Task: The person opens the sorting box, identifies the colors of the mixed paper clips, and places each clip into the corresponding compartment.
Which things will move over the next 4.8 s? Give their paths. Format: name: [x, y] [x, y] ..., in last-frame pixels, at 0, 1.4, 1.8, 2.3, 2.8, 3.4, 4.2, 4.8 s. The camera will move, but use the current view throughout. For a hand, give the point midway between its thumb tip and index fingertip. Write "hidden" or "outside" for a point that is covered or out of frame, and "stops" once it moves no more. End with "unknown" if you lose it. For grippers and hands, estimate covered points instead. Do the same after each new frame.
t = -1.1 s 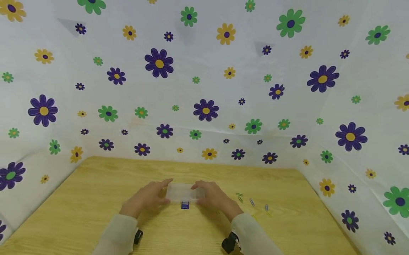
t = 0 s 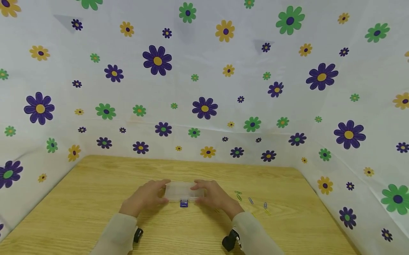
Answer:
right hand: [195, 192] [194, 189] [195, 183] [196, 176] [197, 173] stops

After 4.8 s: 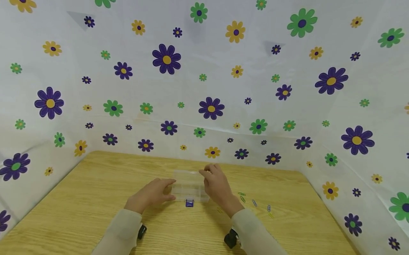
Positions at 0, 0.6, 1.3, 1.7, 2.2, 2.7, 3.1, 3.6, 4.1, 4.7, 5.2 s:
right hand: [203, 171] [199, 171] [196, 174] [196, 177] [195, 180] stops

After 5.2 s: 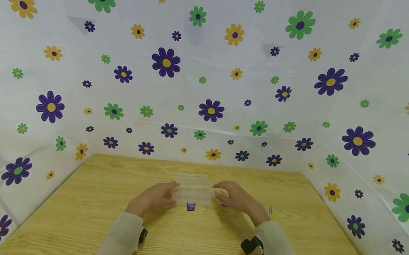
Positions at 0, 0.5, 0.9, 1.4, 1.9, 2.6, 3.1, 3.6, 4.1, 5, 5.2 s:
right hand: [215, 189] [223, 192] [225, 196] [227, 200] [226, 201] [226, 202] [226, 204] [226, 204] [225, 203] [224, 199] [224, 198]

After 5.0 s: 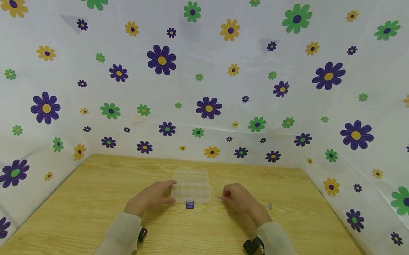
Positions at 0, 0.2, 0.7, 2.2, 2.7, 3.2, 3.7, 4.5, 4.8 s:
blue paper clip: [220, 198] [220, 198] [219, 199] [207, 190] [204, 188] [203, 187] [204, 191] stops
right hand: [223, 197] [223, 196] [223, 197] [211, 188] [208, 186] [207, 185] [208, 185] [217, 185] [227, 187]

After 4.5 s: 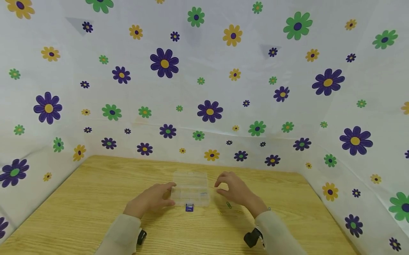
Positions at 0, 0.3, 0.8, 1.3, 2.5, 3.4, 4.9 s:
blue paper clip: [254, 205] [254, 205] [254, 205] [254, 205] [255, 207] [234, 192] [207, 191]
right hand: [217, 188] [227, 189] [246, 194] [251, 198] [252, 200] [235, 187] [210, 186]

